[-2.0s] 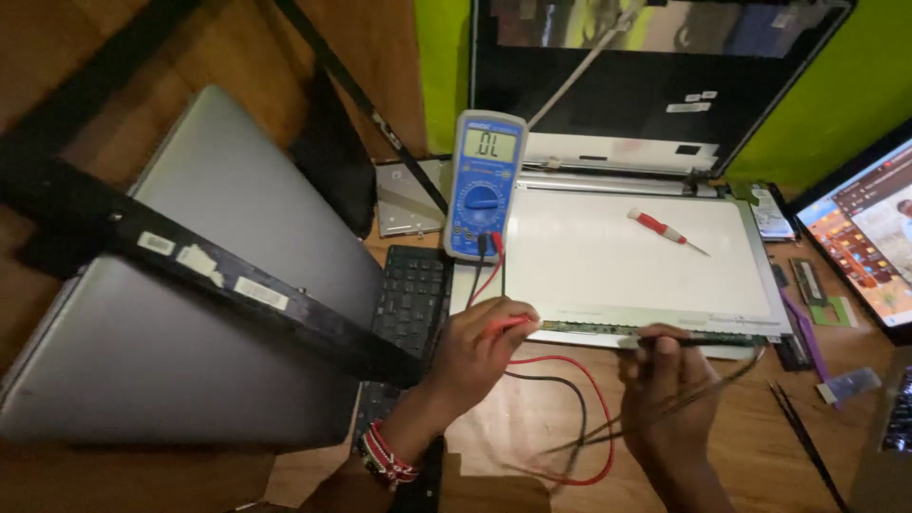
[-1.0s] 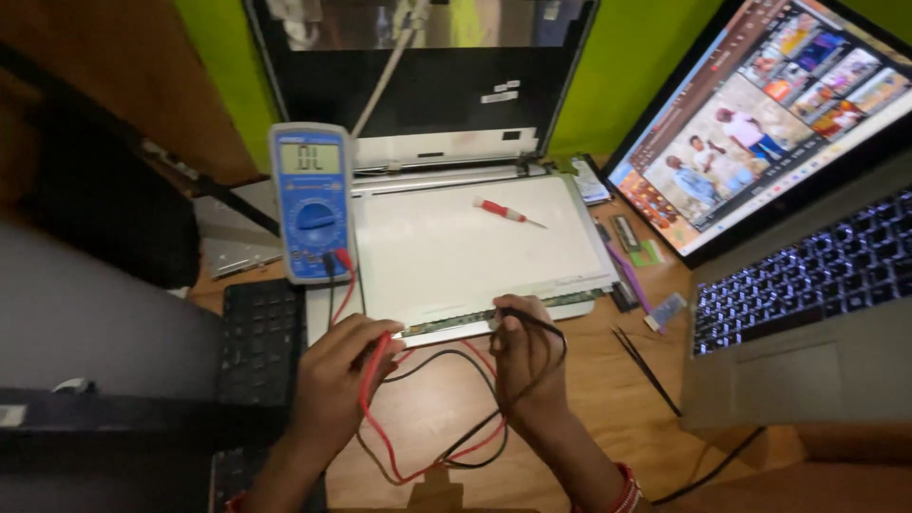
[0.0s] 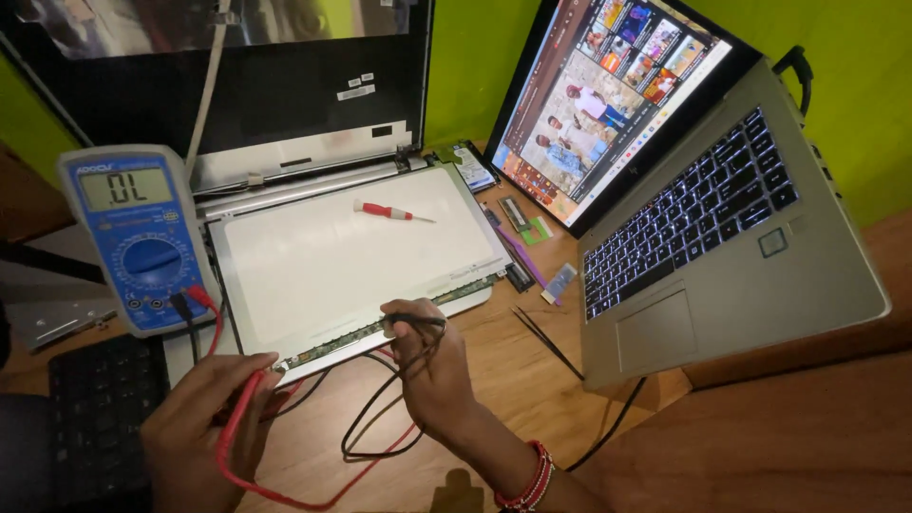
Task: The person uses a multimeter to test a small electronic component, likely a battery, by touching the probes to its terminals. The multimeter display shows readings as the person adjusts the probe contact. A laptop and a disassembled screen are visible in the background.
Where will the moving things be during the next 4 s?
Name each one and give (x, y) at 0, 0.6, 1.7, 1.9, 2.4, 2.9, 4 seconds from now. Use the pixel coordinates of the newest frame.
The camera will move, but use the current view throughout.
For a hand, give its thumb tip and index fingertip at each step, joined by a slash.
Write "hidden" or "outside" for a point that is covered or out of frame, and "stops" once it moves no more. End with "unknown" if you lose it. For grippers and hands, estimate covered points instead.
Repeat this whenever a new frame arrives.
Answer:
red multimeter probe: (258, 378) (261, 378) (236, 406) (236, 407) (231, 405) (233, 402) (234, 398)
black multimeter probe: (410, 321) (406, 317) (422, 349) (414, 350) (413, 352) (414, 353) (437, 343)
left hand: (276, 376)/(278, 358) (271, 375)/(282, 382) (307, 390)/(293, 366) (293, 387)/(290, 361) (274, 377)/(290, 360) (269, 369)/(289, 353) (268, 367)/(287, 350)
right hand: (402, 320)/(382, 311) (402, 322)/(383, 329) (405, 325)/(386, 312) (396, 327)/(380, 319) (394, 327)/(382, 324) (396, 326)/(383, 327) (423, 309)/(406, 291)

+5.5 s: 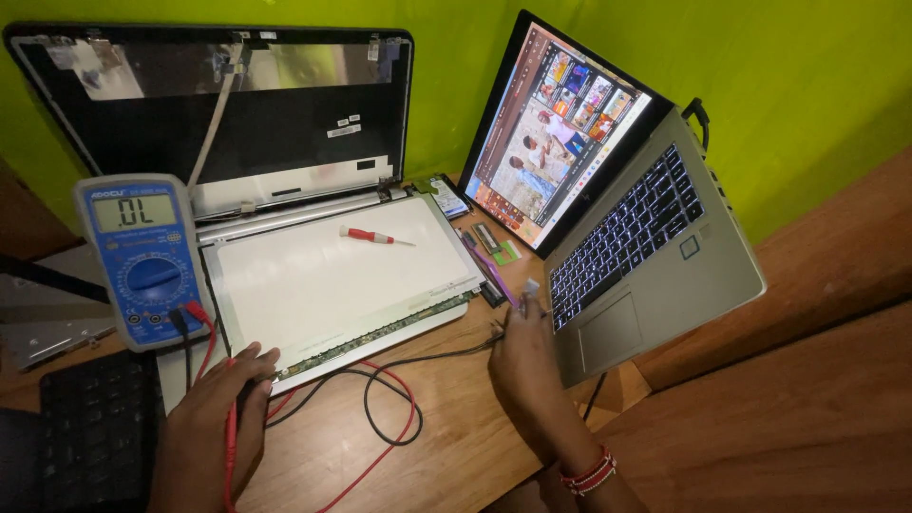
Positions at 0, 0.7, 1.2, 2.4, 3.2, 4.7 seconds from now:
red multimeter probe: (232, 409) (230, 418) (237, 413) (223, 375) (280, 328) (282, 339)
black multimeter probe: (504, 325) (444, 343) (455, 337) (360, 324) (400, 268) (404, 274)
short flat ribbon cable: (529, 291) (457, 287) (427, 314) (329, 317) (345, 308) (345, 308)
left hand: (263, 385)/(277, 369) (268, 385)/(277, 370) (271, 386)/(278, 372) (253, 351)/(252, 316) (305, 309)/(298, 319) (305, 324)/(301, 333)
right hand: (506, 347)/(508, 317) (432, 340)/(436, 295) (446, 321)/(441, 296) (365, 291)/(344, 281) (381, 275)/(383, 272) (383, 282)/(381, 280)

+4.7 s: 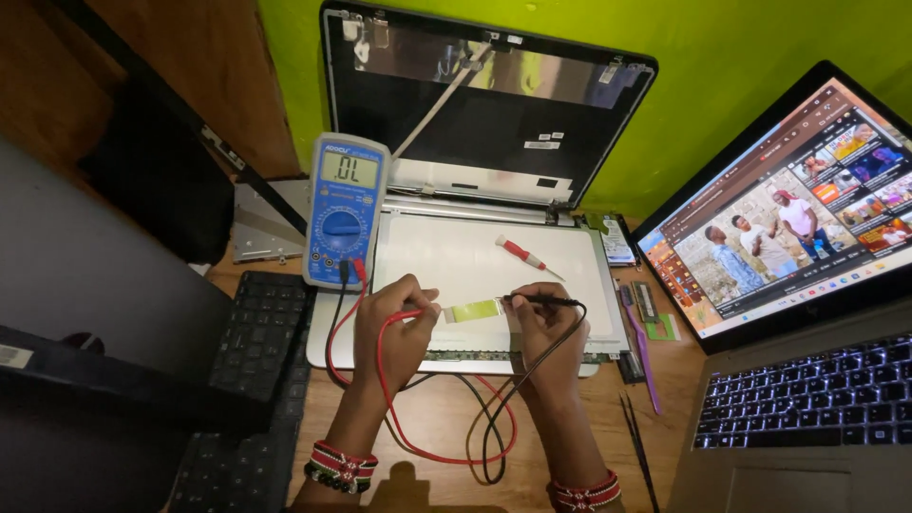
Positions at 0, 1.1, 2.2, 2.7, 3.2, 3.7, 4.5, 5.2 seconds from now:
left hand: (433, 308)/(427, 315) (433, 307)/(427, 316) (434, 307)/(429, 316) (434, 306)/(428, 317) (435, 304)/(430, 316) (435, 304)/(430, 315) (436, 307)/(428, 315) (443, 291)/(445, 277)

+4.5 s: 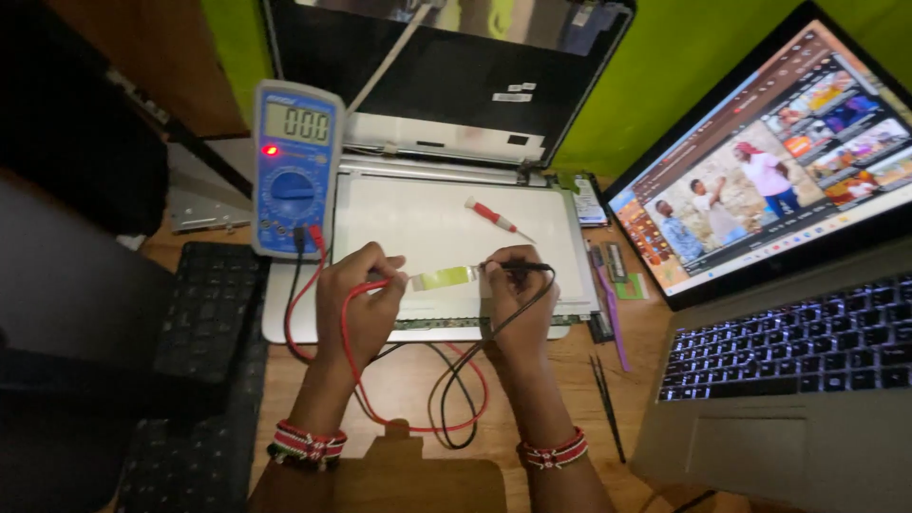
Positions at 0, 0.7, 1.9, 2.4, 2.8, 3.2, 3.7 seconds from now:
red multimeter probe: (380, 284) (364, 276) hidden hidden hidden outside outside
loose black laptop keyboard: (202, 370) (202, 370) (202, 370) (176, 350) (156, 334) (134, 317) (155, 303)
left hand: (398, 277)/(390, 286) (404, 261)/(406, 246) unknown

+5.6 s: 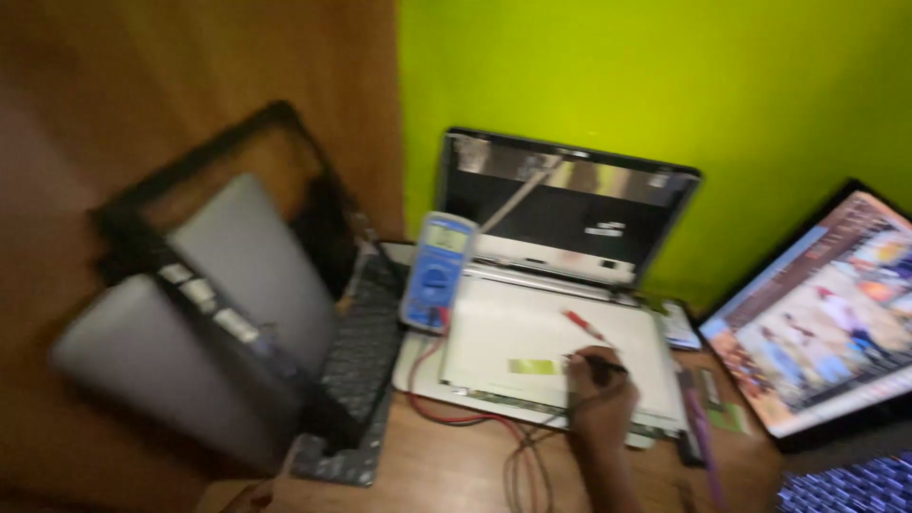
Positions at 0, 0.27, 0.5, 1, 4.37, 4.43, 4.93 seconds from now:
red multimeter probe: hidden outside (281, 509) (305, 460) hidden hidden outside
loose black laptop keyboard: hidden (367, 368) (372, 364) (373, 361) (202, 486) (203, 485) (208, 496)

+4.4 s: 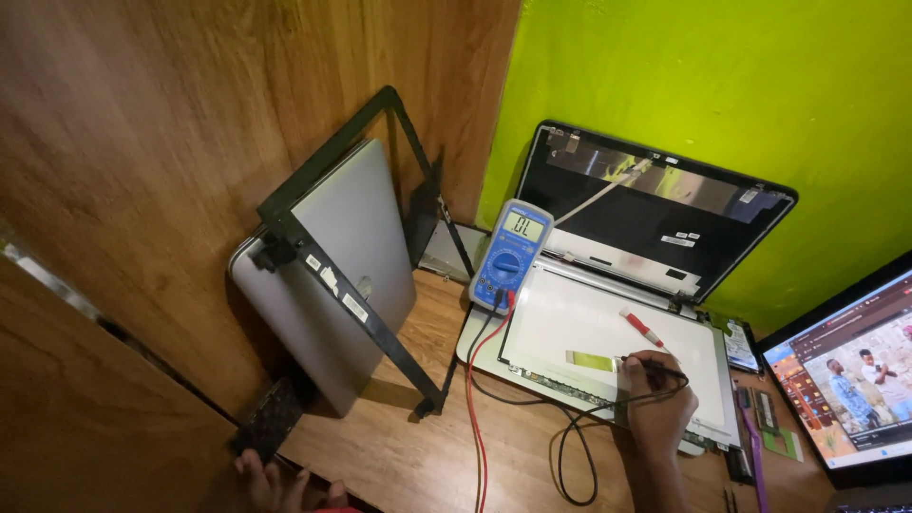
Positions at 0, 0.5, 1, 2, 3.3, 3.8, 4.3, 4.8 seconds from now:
red multimeter probe: hidden (290, 509) hidden hidden (561, 361) (549, 355) (555, 362) (553, 362)
loose black laptop keyboard: (274, 416) (283, 424) (292, 411) (292, 411) hidden hidden hidden hidden
left hand: (335, 486)/(301, 475) (303, 474)/(257, 467) (353, 499)/(331, 492) unknown
right hand: (630, 361)/(633, 357) (630, 361)/(632, 357) (631, 359)/(631, 357) (627, 356)/(631, 356) (642, 357)/(649, 353) (642, 366)/(646, 364) stops

